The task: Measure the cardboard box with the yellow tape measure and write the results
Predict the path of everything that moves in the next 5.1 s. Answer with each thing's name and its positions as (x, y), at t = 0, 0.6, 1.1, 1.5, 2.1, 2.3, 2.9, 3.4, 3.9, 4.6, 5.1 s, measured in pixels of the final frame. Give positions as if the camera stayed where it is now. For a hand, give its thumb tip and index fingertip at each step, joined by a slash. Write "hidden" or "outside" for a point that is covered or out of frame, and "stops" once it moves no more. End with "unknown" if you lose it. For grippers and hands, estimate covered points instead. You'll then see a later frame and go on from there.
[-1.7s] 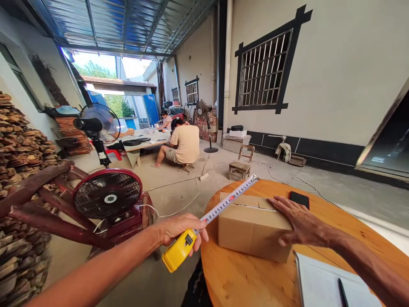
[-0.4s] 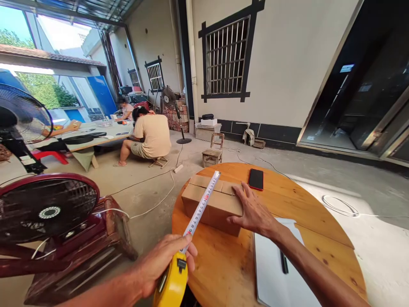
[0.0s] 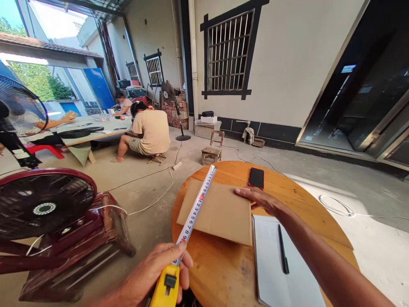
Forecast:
yellow tape measure: (166, 287) (177, 288) (176, 290) (177, 295) (178, 302) (177, 301) (163, 244) (179, 216) (195, 280) (243, 261) (258, 277)
brown cardboard box: (216, 212) (215, 214) (217, 215) (217, 215) (217, 215) (217, 215) (213, 217) (216, 200) (216, 191) stops
black pen: (282, 249) (282, 249) (282, 249) (282, 249) (282, 249) (282, 249) (282, 249) (282, 249) (287, 248) (345, 264) (308, 245)
left hand: (185, 240)/(189, 261) (196, 243)/(199, 266) (198, 242)/(201, 266) unknown
right hand: (239, 190)/(233, 194) (245, 202)/(246, 193) (243, 203)/(243, 191) (242, 203)/(243, 192) (242, 205)/(243, 192) (242, 205)/(243, 193) (244, 211)/(245, 195) (246, 191)/(247, 183) (298, 256)/(285, 251) (329, 261)/(319, 257) (294, 240)/(286, 241)

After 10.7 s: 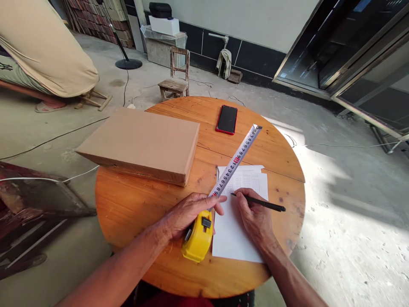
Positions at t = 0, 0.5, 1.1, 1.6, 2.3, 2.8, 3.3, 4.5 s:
yellow tape measure: (199, 236) (198, 236) (198, 236) (199, 234) (211, 236) (208, 235) stops
black pen: (259, 201) (260, 201) (263, 202) (269, 196) (264, 198) stops
left hand: (219, 196)/(225, 212) (220, 196)/(225, 212) (220, 196)/(224, 213) (220, 198)/(224, 215) (231, 199)/(233, 213) (228, 198)/(230, 215) (228, 198)/(229, 215) (228, 203)/(230, 216)
right hand: (239, 194)/(236, 196) (240, 193)/(236, 195) (242, 192)/(238, 195) (250, 188)/(246, 192) (246, 191)/(242, 197) (242, 191)/(239, 195) (242, 192)/(238, 195) (256, 194)/(250, 178)

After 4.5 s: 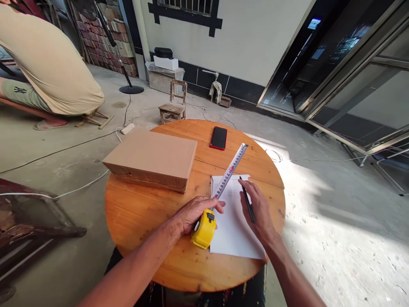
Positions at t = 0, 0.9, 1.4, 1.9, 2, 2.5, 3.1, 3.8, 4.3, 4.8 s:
yellow tape measure: (204, 229) (203, 228) (199, 250) (65, 291) (43, 252) (80, 211) (38, 285) outside outside outside
brown cardboard box: (153, 159) (153, 159) (153, 159) (153, 159) (153, 159) (157, 161) (160, 187) stops
left hand: (220, 200)/(222, 212) (220, 201)/(222, 213) (216, 212)/(221, 226) (100, 223)/(113, 228) (63, 200)/(80, 202) (77, 177)/(93, 182) (64, 226)/(70, 234) (115, 268)/(129, 278) (113, 278)/(125, 287) (121, 282)/(131, 294)

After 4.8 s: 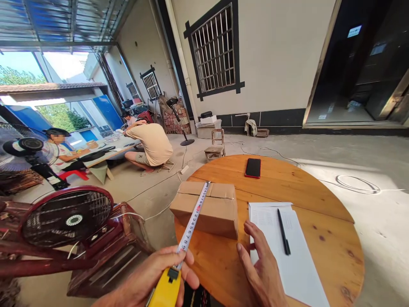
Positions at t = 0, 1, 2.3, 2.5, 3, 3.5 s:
yellow tape measure: (166, 289) (164, 284) (145, 194) (146, 191) stops
left hand: (187, 249)/(191, 260) (182, 240)/(187, 253) (169, 197)/(162, 205) (169, 195)/(162, 201) (169, 192)/(163, 197) (164, 191)/(163, 196)
right hand: (244, 244)/(245, 225) (247, 246)/(249, 226) (226, 221)/(235, 205) (225, 208)/(230, 196) (217, 210)/(220, 200) (216, 210)/(220, 200)

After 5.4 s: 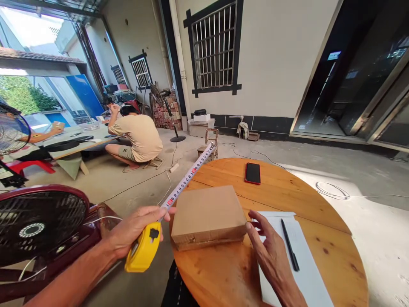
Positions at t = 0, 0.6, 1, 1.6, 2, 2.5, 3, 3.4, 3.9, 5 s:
yellow tape measure: (144, 247) (172, 281) (164, 299) (170, 306) outside (146, 229) (144, 251) (157, 250) (147, 260) outside
left hand: (169, 210)/(169, 221) (186, 235)/(185, 249) (186, 251)/(183, 270) (193, 258)/(188, 275) (191, 260)/(188, 279) (162, 199)/(161, 207) (163, 214)/(161, 226) (171, 216)/(170, 226) (165, 221)/(164, 231) outside
right hand: (249, 223)/(249, 213) (238, 243)/(241, 223) (245, 252)/(247, 230) (259, 269)/(259, 244) (257, 270)/(255, 246) (244, 219)/(246, 210) (247, 232)/(247, 216) (246, 235)/(249, 216) (252, 248)/(254, 227) (255, 285)/(244, 270)

